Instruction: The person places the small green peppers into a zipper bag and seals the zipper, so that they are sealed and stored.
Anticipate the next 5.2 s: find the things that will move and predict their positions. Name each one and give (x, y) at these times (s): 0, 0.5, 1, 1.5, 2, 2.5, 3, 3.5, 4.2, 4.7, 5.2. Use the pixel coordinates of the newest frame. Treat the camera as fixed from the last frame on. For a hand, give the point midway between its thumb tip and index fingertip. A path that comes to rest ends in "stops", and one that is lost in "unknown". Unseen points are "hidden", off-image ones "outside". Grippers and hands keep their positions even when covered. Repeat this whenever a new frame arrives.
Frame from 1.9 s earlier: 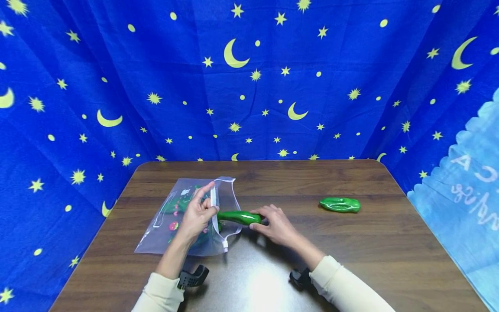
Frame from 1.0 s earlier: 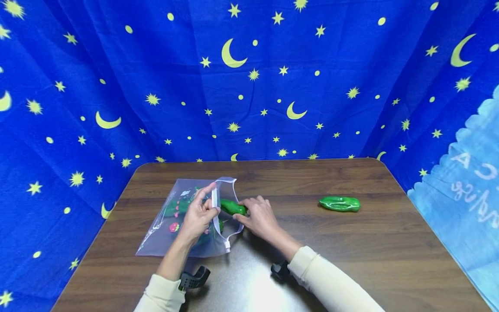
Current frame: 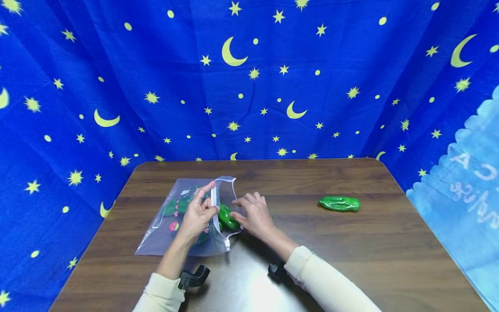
small green pepper: (339, 204) (339, 204) (339, 204) (339, 204) (339, 204) (339, 203) (339, 204) (338, 203) (314, 210) (297, 217) (284, 223)
right hand: (230, 209) (244, 209) (273, 205) (306, 198) (331, 196) (340, 199) (345, 206) (344, 207) (321, 212) (304, 218) (291, 224)

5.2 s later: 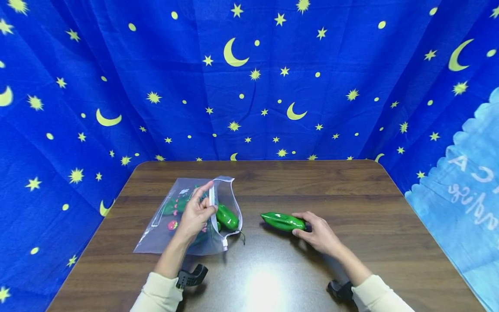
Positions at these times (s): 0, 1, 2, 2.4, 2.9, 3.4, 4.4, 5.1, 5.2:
small green pepper: (284, 222) (268, 229) (258, 225) (254, 221) (247, 217) (240, 213) (230, 208) stops
right hand: (291, 224) (275, 229) (264, 226) (261, 223) (254, 219) (247, 215) (233, 211) stops

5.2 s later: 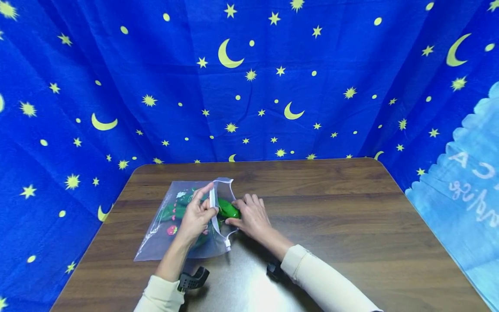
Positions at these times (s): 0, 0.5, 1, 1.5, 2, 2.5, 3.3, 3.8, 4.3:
small green pepper: (225, 208) (226, 209) (226, 210) (226, 210) (225, 210) (223, 214) (218, 218) stops
right hand: (228, 213) (234, 215) (238, 218) (239, 220) (238, 223) (231, 223) (220, 220) (222, 218) (234, 219)

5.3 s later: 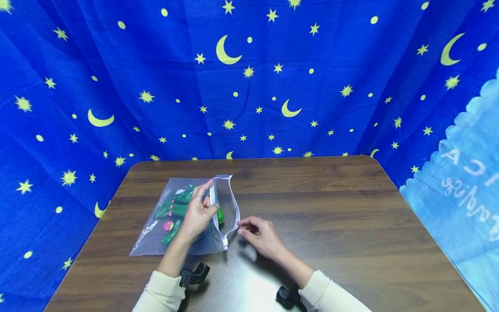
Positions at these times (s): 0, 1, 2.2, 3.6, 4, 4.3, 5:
left hand: (213, 193) (216, 194) (218, 193) (200, 245) (219, 260) (224, 259) (222, 254)
right hand: (237, 229) (225, 247) stops

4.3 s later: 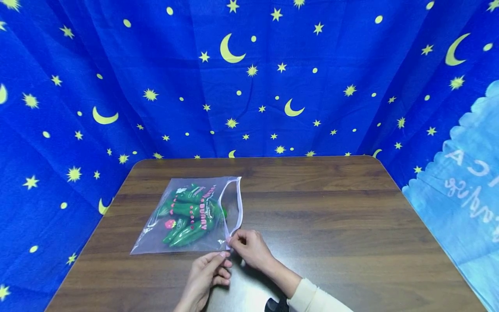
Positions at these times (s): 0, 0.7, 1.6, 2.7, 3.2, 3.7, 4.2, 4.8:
left hand: (226, 256) (224, 251) (223, 257) (223, 259) (225, 262) (226, 262) (225, 264) (226, 266)
right hand: (228, 245) (227, 245) (227, 235) (226, 221) (230, 212) (233, 205) (233, 197) (233, 191)

